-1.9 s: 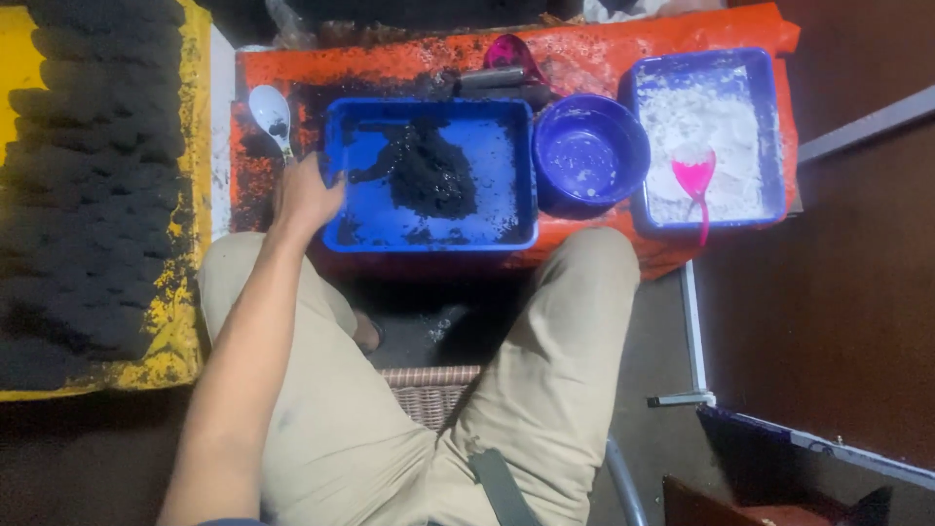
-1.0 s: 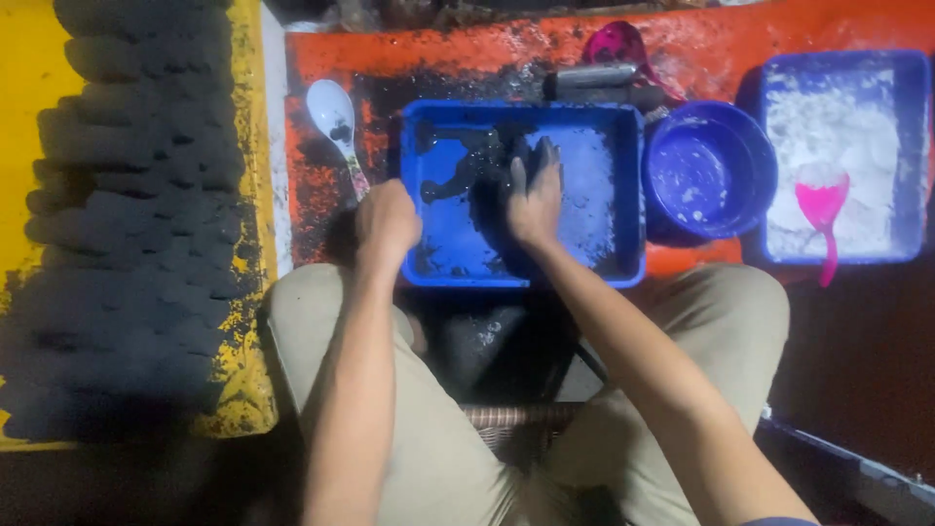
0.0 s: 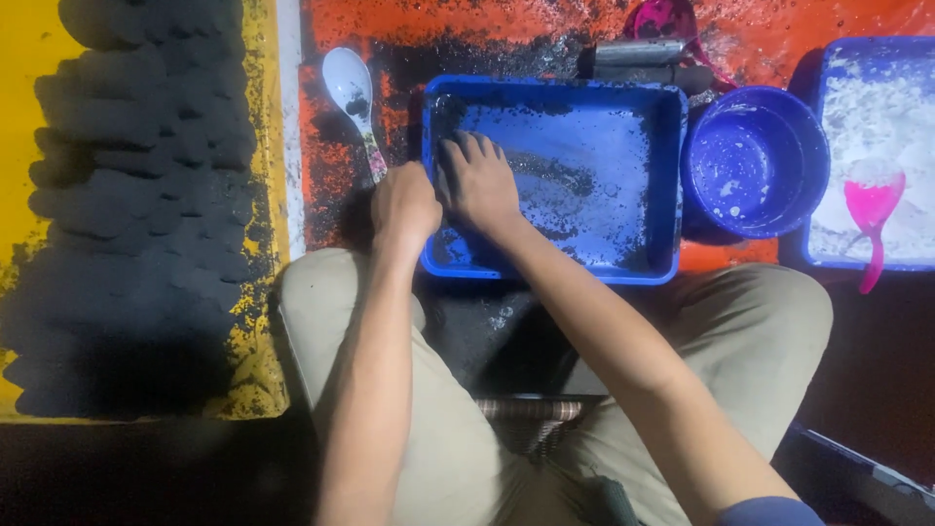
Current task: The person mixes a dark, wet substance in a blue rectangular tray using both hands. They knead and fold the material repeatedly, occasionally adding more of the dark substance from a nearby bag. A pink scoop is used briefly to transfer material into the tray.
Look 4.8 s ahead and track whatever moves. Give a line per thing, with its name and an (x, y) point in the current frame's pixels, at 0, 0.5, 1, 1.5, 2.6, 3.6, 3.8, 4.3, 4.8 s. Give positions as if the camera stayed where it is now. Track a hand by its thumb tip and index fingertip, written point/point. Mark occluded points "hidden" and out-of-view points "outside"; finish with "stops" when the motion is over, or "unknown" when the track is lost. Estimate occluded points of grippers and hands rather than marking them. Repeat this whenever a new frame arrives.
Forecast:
dark wet lump of paste: (456, 178) (456, 193) (499, 179) (493, 157) (465, 144) (479, 207) (513, 173) (515, 189) (461, 221)
left hand: (419, 198)/(419, 177) (420, 201)/(418, 180) (426, 210)/(424, 189) stops
right hand: (438, 174)/(444, 142) (450, 197)/(446, 168) (521, 185)/(509, 160) (516, 164)/(506, 131) (471, 167)/(460, 103) (485, 202)/(470, 187) (513, 175)/(516, 163) (493, 228)/(503, 157) (468, 249)/(450, 210)

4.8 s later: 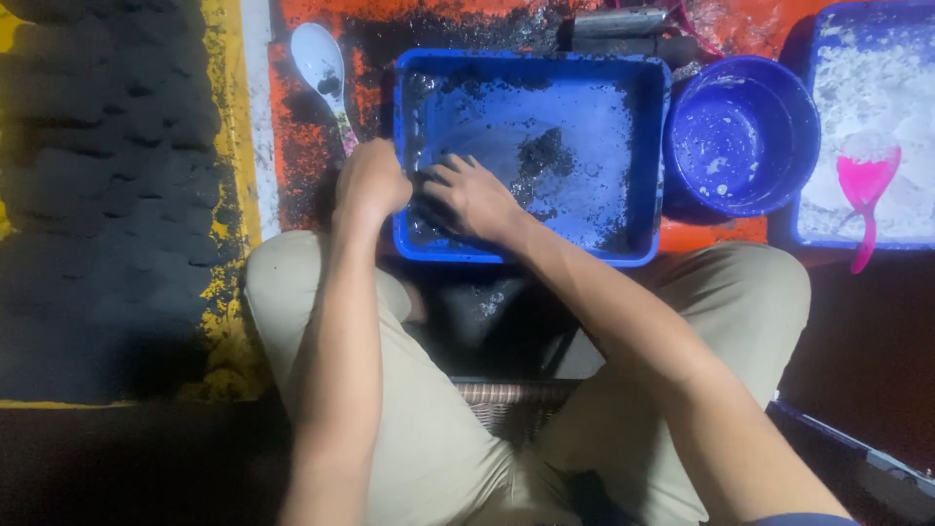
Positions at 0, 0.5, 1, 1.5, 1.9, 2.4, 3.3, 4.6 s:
dark wet lump of paste: (438, 199) (544, 120) (532, 160) (543, 147) (547, 146) (541, 167) (554, 154) (536, 159)
left hand: (394, 181)/(394, 167) (399, 182)/(398, 172) (397, 191)/(394, 171) (401, 187)/(395, 171) (401, 190)/(395, 172) (399, 195)/(396, 172) (403, 195)/(395, 176) (401, 201)/(398, 186)
right hand: (446, 228)/(425, 188) (535, 130)/(535, 108) (528, 171)/(521, 140) (545, 168)/(541, 120) (557, 152)/(551, 129) (521, 226)/(538, 118) (558, 177)/(559, 117) (539, 177)/(536, 145)

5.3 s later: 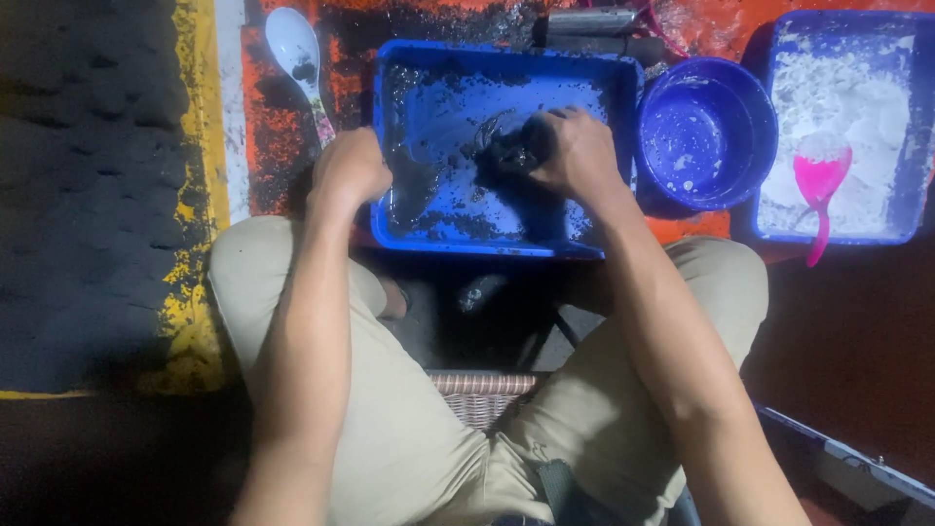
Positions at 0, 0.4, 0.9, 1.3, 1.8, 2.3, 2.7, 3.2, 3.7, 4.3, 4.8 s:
dark wet lump of paste: (523, 150) (503, 164) (511, 137) (505, 166) (491, 159) (537, 149) (512, 161) (531, 119) (509, 152) (510, 152) (507, 126)
left hand: (376, 177)/(371, 163) (378, 179)/(370, 154) (383, 177)/(373, 163) (382, 175)/(371, 158) (382, 175)/(373, 161) (387, 176)/(373, 157) (402, 145)/(382, 113) (408, 129)/(398, 109) (405, 125)/(399, 108) (409, 126)/(396, 100) (379, 145)/(380, 141)
right hand: (527, 174)/(528, 120) (500, 172)/(494, 147) (510, 152)/(502, 125) (506, 208)/(521, 112) (495, 170)/(489, 143) (539, 168)/(530, 142) (494, 196)/(510, 128) (518, 143)/(526, 105) (594, 162)/(583, 124) (497, 159)/(559, 107) (499, 139)/(506, 92)

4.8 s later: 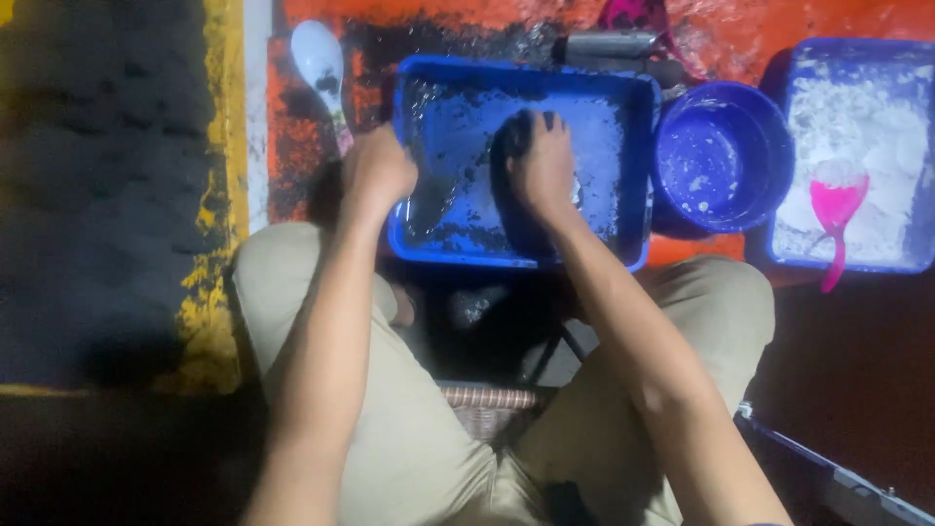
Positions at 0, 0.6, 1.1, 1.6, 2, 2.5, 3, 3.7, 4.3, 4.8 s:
dark wet lump of paste: (524, 139) (427, 128) (429, 222) (452, 223) (545, 189) (543, 186) (536, 182) (545, 166) (516, 179) (540, 159)
right hand: (517, 151)/(526, 106) (405, 134)/(405, 91) (429, 239)/(410, 215) (478, 249)/(452, 240) (542, 230)/(535, 201) (545, 228)/(552, 141) (523, 200)/(527, 149) (541, 177)/(535, 149) (519, 185)/(514, 155) (543, 179)/(553, 118)

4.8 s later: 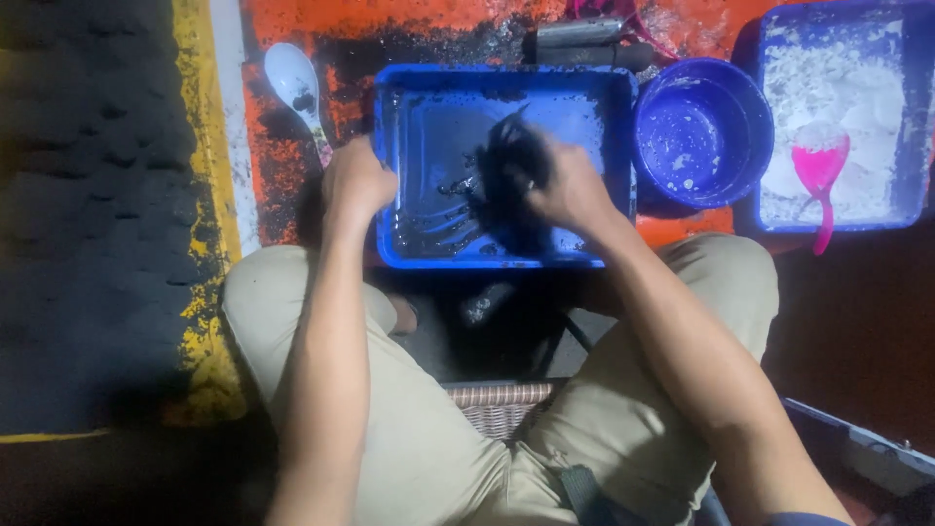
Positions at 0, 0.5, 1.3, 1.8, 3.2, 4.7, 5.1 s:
dark wet lump of paste: (517, 156) (506, 160) (517, 176) (505, 184) (495, 170) (419, 236) (503, 219)
right hand: (521, 177)/(523, 116) (482, 189)/(491, 122) (525, 177)/(515, 137) (466, 199)/(478, 157) (496, 188)/(487, 145) (416, 254)/(404, 256) (504, 242)/(510, 245)

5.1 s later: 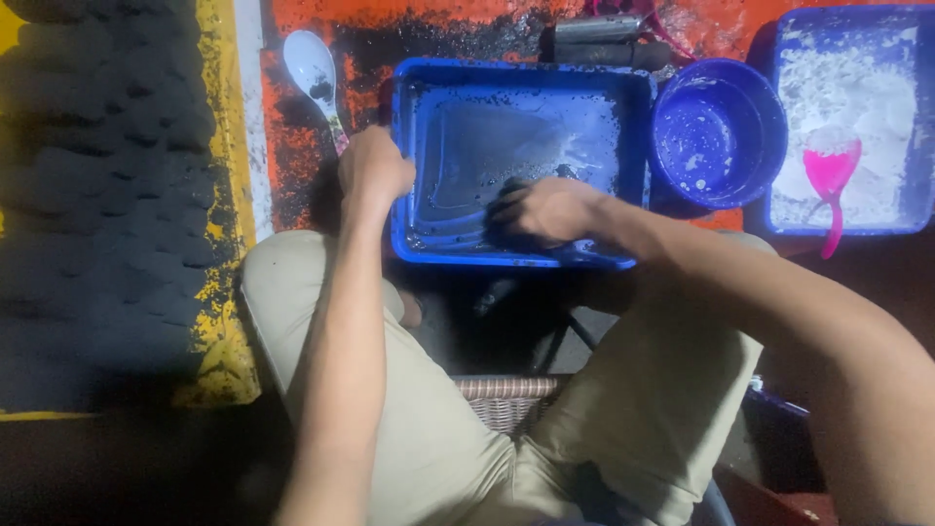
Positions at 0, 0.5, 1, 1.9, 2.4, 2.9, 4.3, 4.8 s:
dark wet lump of paste: (519, 212) (575, 197) (547, 165) (528, 107) (527, 161) (527, 145) (539, 139) (537, 165)
right hand: (518, 234)/(525, 238) (583, 218)/(629, 161) (502, 187)/(543, 133) (519, 121)/(528, 84) (519, 165)/(551, 96) (535, 170)/(527, 124) (535, 165)/(529, 113) (598, 134)/(592, 103)

